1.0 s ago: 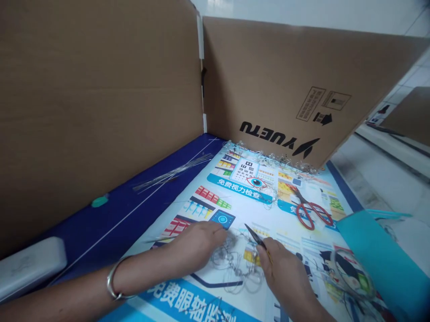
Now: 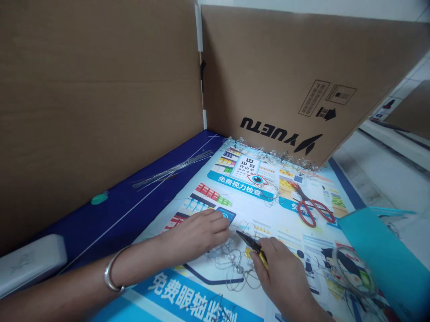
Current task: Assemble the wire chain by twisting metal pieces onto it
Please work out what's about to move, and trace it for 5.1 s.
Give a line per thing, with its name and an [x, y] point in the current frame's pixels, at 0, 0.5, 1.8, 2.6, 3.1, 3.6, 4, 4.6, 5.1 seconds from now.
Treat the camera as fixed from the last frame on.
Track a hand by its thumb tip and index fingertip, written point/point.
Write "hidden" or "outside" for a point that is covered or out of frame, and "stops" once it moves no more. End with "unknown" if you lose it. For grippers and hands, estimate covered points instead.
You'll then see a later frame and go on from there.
yellow-handled pliers: [256, 248] [256, 248] [264, 238] [258, 243] stops
silver wire chain: [233, 260] [233, 260] [238, 256] [244, 273] [240, 266] [235, 260] stops
left hand: [223, 237]/[224, 238] [216, 235]/[223, 242] [217, 237]/[219, 241] [239, 280]/[249, 292] outside unknown
right hand: [256, 253]/[259, 253] [256, 253]/[259, 253] [264, 245]/[263, 239] [260, 248]/[260, 240] unknown

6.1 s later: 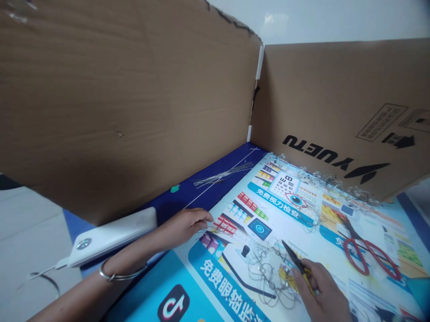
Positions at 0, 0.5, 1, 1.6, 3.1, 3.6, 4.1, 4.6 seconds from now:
yellow-handled pliers: [300, 266] [309, 261] [308, 250] [308, 250] hidden [316, 266] [318, 260] [315, 263]
silver wire chain: [267, 274] [267, 274] [276, 276] [271, 273] [271, 276] [269, 271] stops
left hand: [208, 222]/[214, 223] [249, 241]/[255, 243] [294, 249]/[302, 255] [284, 249]/[285, 256] [301, 257]/[294, 256] [297, 242]/[293, 238] [295, 235]/[293, 239] [293, 230]/[288, 238]
right hand: [297, 272]/[301, 263] [309, 268]/[313, 255] [312, 268]/[304, 269] [301, 262]/[296, 266] [305, 255]/[303, 257] [319, 287]/[318, 260] [321, 279]/[317, 268] [309, 265]/[313, 265]

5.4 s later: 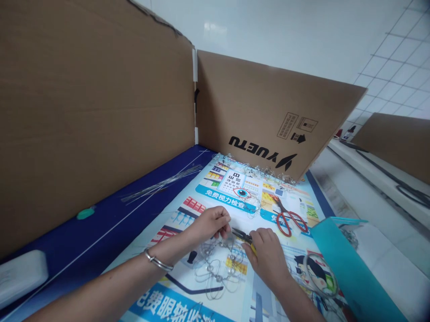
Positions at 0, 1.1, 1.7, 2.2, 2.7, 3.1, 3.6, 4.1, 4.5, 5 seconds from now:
red-handled scissors: [286, 214] [284, 213] [297, 211] [297, 252] [303, 271] [309, 291] [316, 300] [307, 275] [296, 220] [291, 222]
silver wire chain: [220, 262] [213, 266] [214, 268] [218, 279] [220, 258] [219, 257] [221, 257] [223, 282] [214, 267] [217, 266]
left hand: [233, 217]/[230, 222] [235, 218]/[232, 220] [235, 221]/[233, 226] [247, 219]/[244, 224] [280, 234]/[276, 239] [292, 246]/[287, 253] [298, 255]/[296, 261] [267, 235]/[264, 240] [223, 230]/[225, 230] [216, 226]/[215, 229]
right hand: [247, 243]/[252, 241] [290, 224]/[290, 215] [292, 208]/[295, 206] [288, 241]/[284, 235] unknown

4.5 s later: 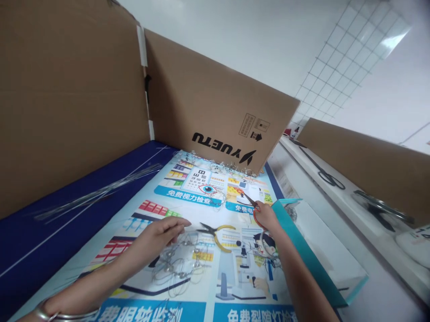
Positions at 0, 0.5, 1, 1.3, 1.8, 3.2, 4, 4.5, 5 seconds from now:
yellow-handled pliers: [215, 233] [213, 229] [211, 226] [205, 233] [200, 241] [199, 250] [198, 243] [191, 250] [189, 251]
left hand: [187, 225]/[190, 225] [179, 223]/[178, 226] [179, 220]/[176, 226] [180, 222]/[177, 229] [181, 227]/[178, 235] [178, 240]/[180, 245] [180, 231]/[176, 240] [184, 235]/[179, 244] [185, 237]/[179, 245]
right hand: [259, 211]/[256, 205] [218, 243]/[217, 224] [213, 231]/[215, 224] [207, 238]/[211, 228] [207, 244]/[207, 232] [203, 255]/[207, 252] [203, 246]/[205, 236] [206, 250]/[200, 241] [206, 250]/[200, 242]

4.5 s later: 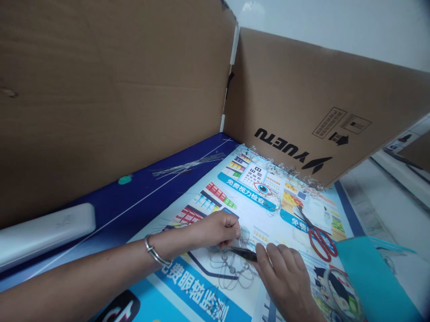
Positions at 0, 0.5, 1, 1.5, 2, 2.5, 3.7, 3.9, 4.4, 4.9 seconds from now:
yellow-handled pliers: [251, 256] [251, 256] [248, 255] [255, 264] [259, 253] [266, 247] [264, 243] [270, 240] [273, 238] [265, 237]
silver wire chain: [232, 263] [232, 263] [231, 263] [234, 269] [235, 265] [234, 254] [237, 252] [240, 243] stops
left hand: [244, 234]/[236, 239] [243, 236]/[236, 241] [238, 232]/[238, 239] [235, 235]/[237, 242] [240, 233]/[241, 239] [228, 223]/[229, 227] [226, 226]/[227, 232] [231, 221]/[234, 225] [241, 219]/[240, 221] [240, 223]/[241, 228]
right hand: [261, 260]/[256, 247] [261, 261]/[257, 249] [253, 261]/[255, 251] [254, 271]/[255, 263] [258, 260]/[258, 252] [263, 250]/[262, 245] [263, 248]/[264, 239] [268, 244]/[269, 236] [270, 241]/[271, 236] [265, 241]/[268, 236]

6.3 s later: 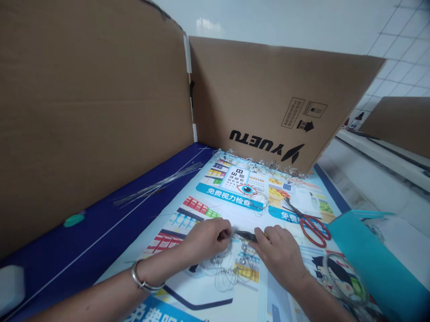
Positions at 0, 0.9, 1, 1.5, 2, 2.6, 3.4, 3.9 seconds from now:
yellow-handled pliers: [252, 237] [248, 237] [248, 237] [248, 238] [252, 237] [252, 239] [249, 245] [249, 246]
right hand: [253, 242]/[257, 232] [258, 242]/[253, 230] [259, 241]/[253, 229] [258, 242]/[253, 232] [252, 241]/[256, 237] [253, 244]/[256, 237] [262, 248]/[254, 239] [259, 248]/[254, 240]

